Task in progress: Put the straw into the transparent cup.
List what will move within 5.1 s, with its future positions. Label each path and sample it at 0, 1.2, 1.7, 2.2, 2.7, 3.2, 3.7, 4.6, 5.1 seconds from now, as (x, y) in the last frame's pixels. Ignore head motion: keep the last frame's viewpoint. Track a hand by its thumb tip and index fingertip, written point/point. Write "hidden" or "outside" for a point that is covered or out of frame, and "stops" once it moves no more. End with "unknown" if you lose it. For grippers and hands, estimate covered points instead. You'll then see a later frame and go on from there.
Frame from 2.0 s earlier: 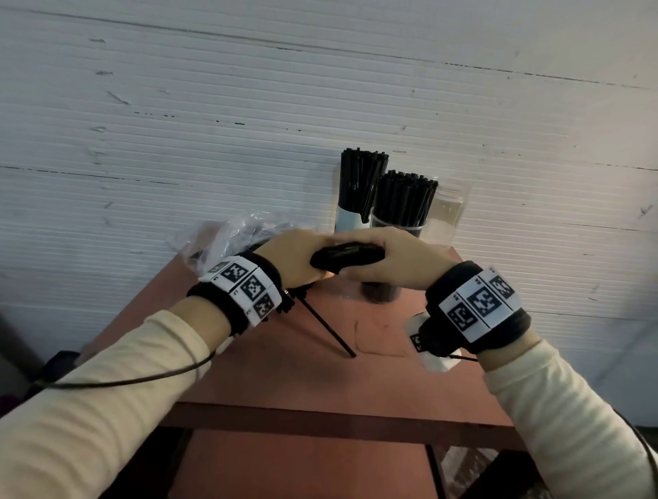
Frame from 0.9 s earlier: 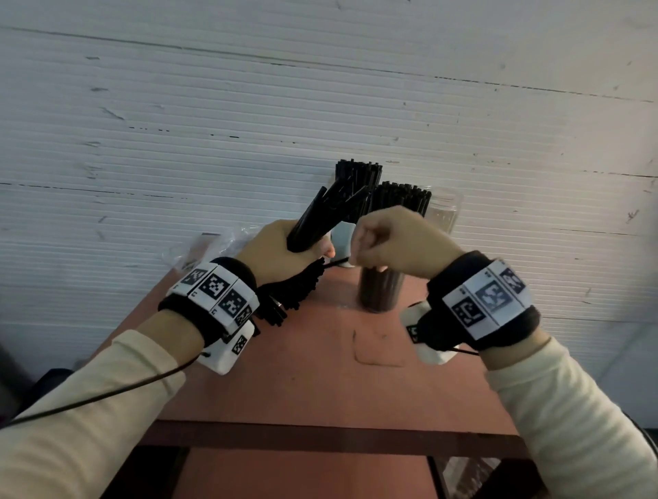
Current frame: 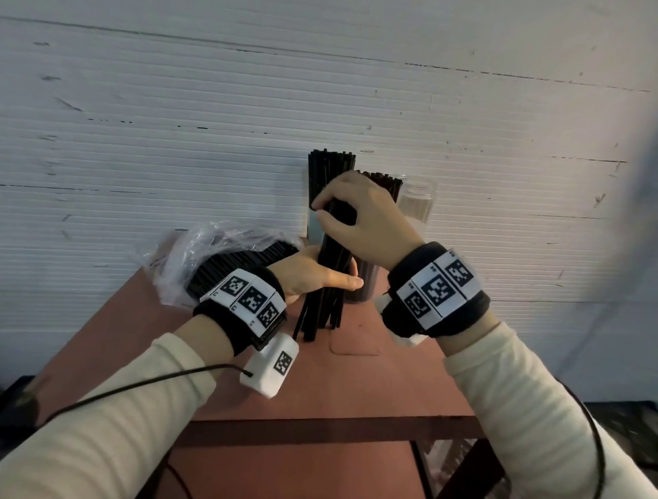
transparent plastic cup: (363, 270) (361, 255) (360, 259) (358, 264) stops
bundle of black straws: (329, 268) (432, 128) (402, 147) (399, 162) (402, 155) (380, 181) (366, 188) (362, 221) (360, 234)
left hand: (361, 285)/(357, 280) (387, 240)/(336, 177) (371, 241)/(367, 209) (361, 217)/(364, 208) (369, 207)/(368, 205) (373, 245)/(356, 203) (378, 243)/(352, 207) stops
right hand: (321, 210)/(316, 206) (409, 107)/(414, 115) (381, 128)/(388, 135) (375, 142)/(384, 151) (376, 135)/(387, 145) (352, 167)/(362, 170) (383, 146)/(375, 133) (369, 165)/(366, 146) (360, 191)/(363, 146)

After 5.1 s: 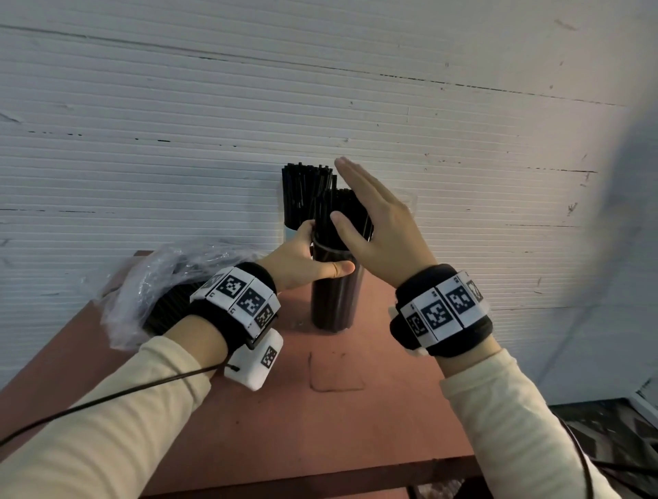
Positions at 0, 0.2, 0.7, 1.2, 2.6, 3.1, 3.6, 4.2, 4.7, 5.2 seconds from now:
transparent plastic cup: (335, 289) (333, 290) (334, 290) (335, 287) (346, 241) stops
clear plastic jar: (395, 219) (395, 219) (395, 219) (395, 219) (395, 219) (395, 219) (397, 223) (335, 272) (319, 278) (319, 278)
plastic bag of black straws: (164, 288) (164, 288) (164, 288) (164, 288) (164, 288) (164, 288) (164, 288) (217, 291) (195, 282) (189, 283)
bundle of black straws: (339, 255) (337, 256) (338, 256) (340, 258) (349, 219) (349, 219) (349, 219) hidden hidden hidden
left hand: (357, 265)/(334, 227) (348, 269)/(328, 226) (342, 270)/(323, 224) (296, 224)/(278, 188) (310, 230)/(284, 208) (311, 232)/(291, 212) (311, 226)/(287, 201) (192, 292)/(217, 260) (166, 244)/(197, 233) (182, 253)/(204, 232)
right hand: (337, 211)/(340, 163) (337, 219)/(327, 193) (339, 217)/(349, 184) (324, 248)/(346, 210) (357, 198)/(406, 181) (380, 202)/(420, 191) (394, 203)/(432, 191) (339, 239)/(376, 216) (195, 284)/(195, 286) (209, 301)/(189, 276)

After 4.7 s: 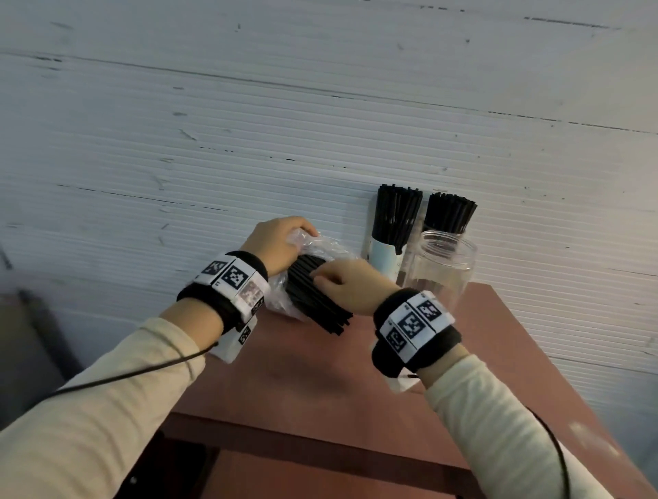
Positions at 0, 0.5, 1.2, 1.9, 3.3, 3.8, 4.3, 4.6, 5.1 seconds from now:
clear plastic jar: (438, 275) (438, 275) (438, 275) (438, 275) hidden (439, 285) (442, 295) (442, 295) (439, 288)
plastic bag of black straws: (308, 276) (308, 275) (304, 281) (321, 279) stops
bundle of black straws: hidden (314, 295) (324, 291) (428, 269) (459, 281) (530, 180) (448, 270) (443, 274) (443, 274)
left hand: (294, 242)/(318, 236) (306, 251)/(325, 236) (306, 256)/(312, 238) (423, 283)/(418, 276) (470, 319)/(456, 312) (461, 276)/(425, 224) (456, 282)/(435, 239) (463, 289)/(426, 232) (323, 249)/(330, 230)
right hand: (316, 276)/(312, 279) (314, 294)/(300, 271) (340, 290)/(316, 280) (434, 256)/(418, 228) (423, 263)/(430, 261) (499, 164)/(515, 171) (428, 240)/(446, 246) (436, 224)/(452, 210) (339, 271)/(328, 273)

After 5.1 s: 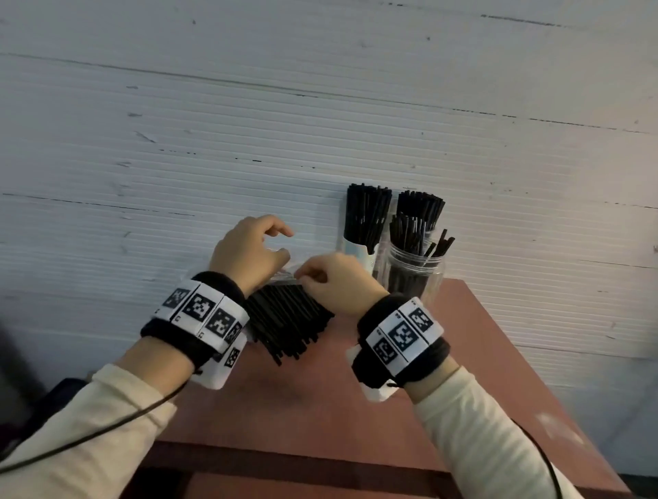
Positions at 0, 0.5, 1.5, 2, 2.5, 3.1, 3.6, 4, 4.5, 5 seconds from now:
plastic bag of black straws: (283, 307) (268, 289) (264, 288) (257, 288) stops
bundle of black straws: hidden (279, 312) (292, 301) (335, 300) (342, 301) (325, 290) (345, 263) (365, 306) (371, 288) (439, 258)
left hand: (288, 253)/(294, 233) (254, 265)/(270, 248) (269, 260)/(275, 237) (323, 329)/(346, 279) (332, 313)/(334, 307) (333, 299)/(328, 305) (374, 271)/(364, 287) (395, 327)/(388, 321) (408, 301)/(391, 316) (446, 326)/(431, 286)
right hand: (304, 276)/(294, 278) (270, 309)/(282, 294) (300, 306)/(279, 300) (345, 319)/(321, 311) (349, 323)/(339, 284) (337, 380)/(338, 370) (380, 219)/(370, 212) (349, 265)/(341, 254) (375, 253)/(413, 183) (409, 244)/(420, 248)

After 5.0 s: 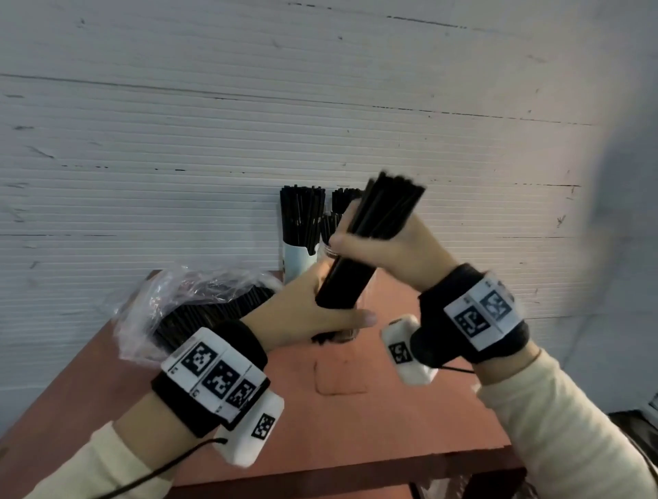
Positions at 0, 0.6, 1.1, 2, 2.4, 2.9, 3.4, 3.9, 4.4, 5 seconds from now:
plastic bag of black straws: (190, 312) (190, 312) (190, 312) (190, 312) (190, 312) (190, 312) (190, 312) (196, 313) (184, 313) (167, 318)
bundle of black straws: (362, 252) (396, 164) (389, 156) (390, 157) (362, 210) (345, 266) hidden hidden hidden hidden
bundle of black straws: hidden hidden hidden hidden hidden hidden hidden (203, 343) (204, 334) (207, 319)
left hand: (375, 318)/(361, 280) (363, 280)/(339, 237) (363, 279)/(341, 239) (362, 281)/(342, 243) (364, 278)/(336, 238) (363, 280)/(343, 243) (270, 267)/(280, 245) (173, 308)/(202, 279) (172, 302)/(202, 269) (174, 300)/(195, 267)
right hand: (331, 242)/(339, 244) (387, 142)/(395, 143) (375, 133)/(383, 135) (374, 137)/(382, 137) (333, 199)/(352, 207) (336, 207)/(327, 195) (310, 222)/(292, 223) (175, 353)/(203, 316) (190, 367)/(174, 325) (211, 334)/(192, 318)

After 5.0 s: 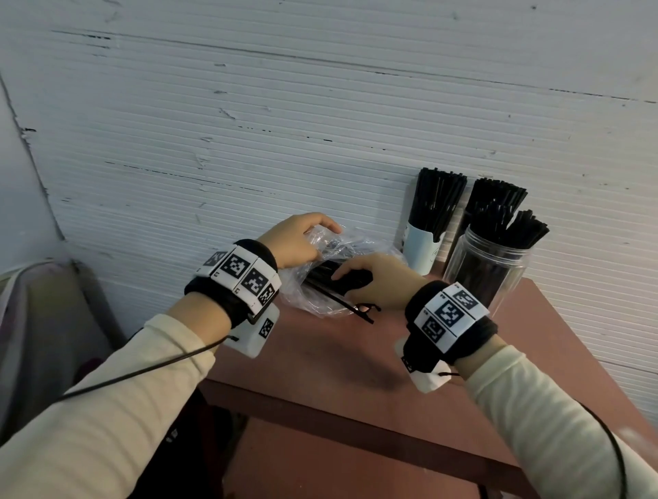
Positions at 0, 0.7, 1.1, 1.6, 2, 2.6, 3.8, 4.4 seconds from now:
bundle of black straws: (344, 280) (413, 296) (428, 291) (390, 243) (366, 235) (363, 235) (433, 289) (434, 269)
single black straw: (341, 301) (341, 301) (341, 301) (341, 301) (318, 349) (372, 269) hidden hidden
left hand: (320, 256)/(341, 231) (395, 328)/(412, 279) (412, 300)/(420, 297) (394, 261)/(391, 256) (385, 246)/(378, 247) (376, 251)/(373, 258) (454, 326)/(453, 318) (470, 298)/(444, 318)
right hand: (346, 293)/(331, 276) (422, 314)/(398, 293) (427, 307)/(412, 274) (413, 299)/(424, 286) (326, 358)/(313, 353) (396, 273)/(385, 264) (436, 232)/(427, 212) (447, 229)/(477, 166)

